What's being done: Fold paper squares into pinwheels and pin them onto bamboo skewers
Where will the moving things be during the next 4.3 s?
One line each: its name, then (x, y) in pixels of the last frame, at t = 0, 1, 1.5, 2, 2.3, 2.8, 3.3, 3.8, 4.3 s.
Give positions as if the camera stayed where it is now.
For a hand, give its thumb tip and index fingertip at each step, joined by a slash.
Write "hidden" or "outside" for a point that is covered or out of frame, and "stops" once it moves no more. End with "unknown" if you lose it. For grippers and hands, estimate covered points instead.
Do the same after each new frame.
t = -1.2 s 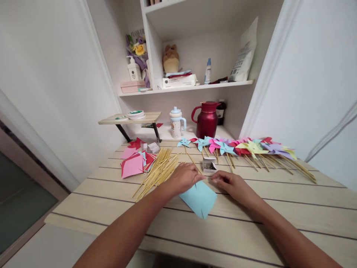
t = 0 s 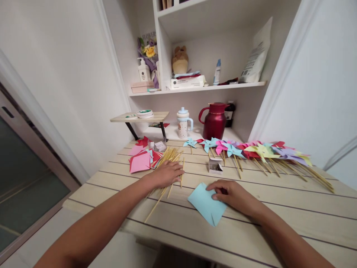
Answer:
light blue paper square: (207, 204) (218, 203) stops
left hand: (180, 180)/(185, 176) (164, 202)/(168, 181) (140, 187)/(141, 190) (160, 185)/(158, 186) (158, 198)/(160, 184) (163, 212)/(171, 197) (164, 207)/(171, 197) (166, 213)/(172, 196) (165, 211)/(172, 195)
right hand: (213, 195)/(207, 193) (226, 185)/(224, 185) (227, 186)/(224, 185) (226, 184)/(223, 182) (203, 151)/(199, 149) (169, 150)/(169, 147) (174, 153)/(174, 149) (193, 139)/(194, 137) unknown

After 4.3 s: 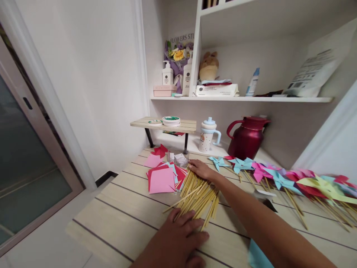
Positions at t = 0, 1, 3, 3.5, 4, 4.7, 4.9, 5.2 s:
bunch of bamboo skewers: (198, 195) (200, 197) (198, 196) (198, 196) (200, 195) (190, 198) (190, 198) (193, 198)
left hand: (204, 267)/(210, 239) (197, 252)/(203, 231) (199, 248)/(201, 228) (192, 244)/(199, 227) (192, 238)/(200, 221) (167, 240)/(175, 217) (182, 240)/(187, 215) (189, 234)/(186, 208)

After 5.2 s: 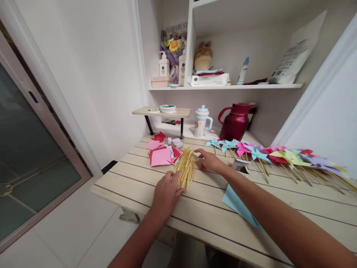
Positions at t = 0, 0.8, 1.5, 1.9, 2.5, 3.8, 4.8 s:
light blue paper square: (238, 205) (244, 203) (238, 198) (240, 199) (241, 198) (240, 163) (239, 170)
left hand: (182, 189)/(180, 174) (211, 172)/(217, 171) (218, 162)/(224, 163) (220, 164)/(220, 171) (240, 197)/(227, 185) (222, 155)/(232, 161) (233, 165)/(235, 167)
right hand: (194, 160)/(195, 156) (251, 194)/(252, 190) (246, 195)/(248, 196) (247, 195)/(250, 191) (246, 194)/(249, 195) (243, 162)/(246, 167) (246, 160)/(247, 169)

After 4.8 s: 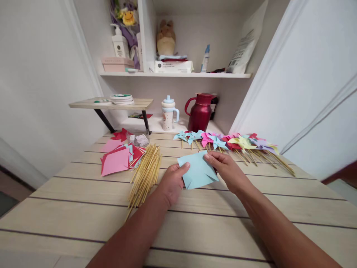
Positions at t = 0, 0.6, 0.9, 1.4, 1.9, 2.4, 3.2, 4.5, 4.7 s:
light blue paper square: (197, 170) (195, 166) (187, 160) (181, 155) (185, 158) (188, 155) (188, 155) (202, 161) (199, 162)
left hand: (193, 163)/(196, 164) (190, 161)/(195, 161) (182, 159)/(184, 156) (175, 155)/(180, 153) (177, 156)/(184, 155) (181, 155)/(188, 154) (192, 163)/(192, 161) (199, 164)/(195, 162) (195, 164)/(193, 165)
right hand: (204, 156)/(206, 164) (203, 159)/(203, 151) (205, 158)/(205, 145) (196, 167)/(191, 163) (198, 167)/(192, 164) (198, 163)/(198, 166) (195, 167)/(196, 171) (199, 162)/(198, 163) (197, 164)/(196, 166)

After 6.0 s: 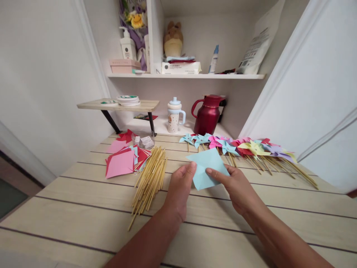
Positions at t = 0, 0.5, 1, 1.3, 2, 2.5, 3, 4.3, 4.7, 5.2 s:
light blue paper square: (207, 168) (204, 172) (186, 162) (187, 163) (194, 162) (199, 162) (201, 162) (212, 177) (214, 170) (210, 176)
left hand: (196, 162)/(203, 167) (202, 170)/(200, 174) (184, 161)/(184, 164) (185, 162)/(186, 164) (195, 166)/(195, 173) (200, 168)/(198, 172) (202, 170)/(199, 175) (201, 174)/(207, 177) (197, 165)/(190, 156) (208, 172)/(207, 176)
right hand: (206, 168)/(205, 169) (203, 172)/(201, 173) (208, 174)/(208, 154) (201, 180)/(193, 171) (203, 175)/(202, 175) (203, 175)/(204, 177) (204, 175)/(206, 178) (211, 174)/(208, 176) (212, 168)/(211, 168) (208, 176)/(208, 176)

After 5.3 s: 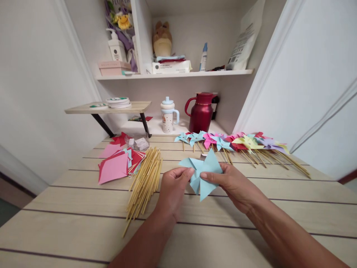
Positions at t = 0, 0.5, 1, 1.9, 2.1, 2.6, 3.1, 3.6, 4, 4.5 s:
light blue paper square: (202, 173) (197, 171) (202, 180) (202, 181) (202, 180) (200, 178) (203, 177) (203, 176) (201, 177) (205, 182)
left hand: (196, 168)/(196, 175) (191, 167)/(191, 172) (197, 172)/(198, 179) (197, 172)/(199, 177) (196, 172)/(198, 175) (195, 172)/(197, 175) (200, 173)/(199, 175) (201, 173)/(200, 176) (197, 172)/(197, 174) (204, 176)/(203, 180)
right hand: (201, 173)/(199, 173) (200, 170)/(201, 161) unknown

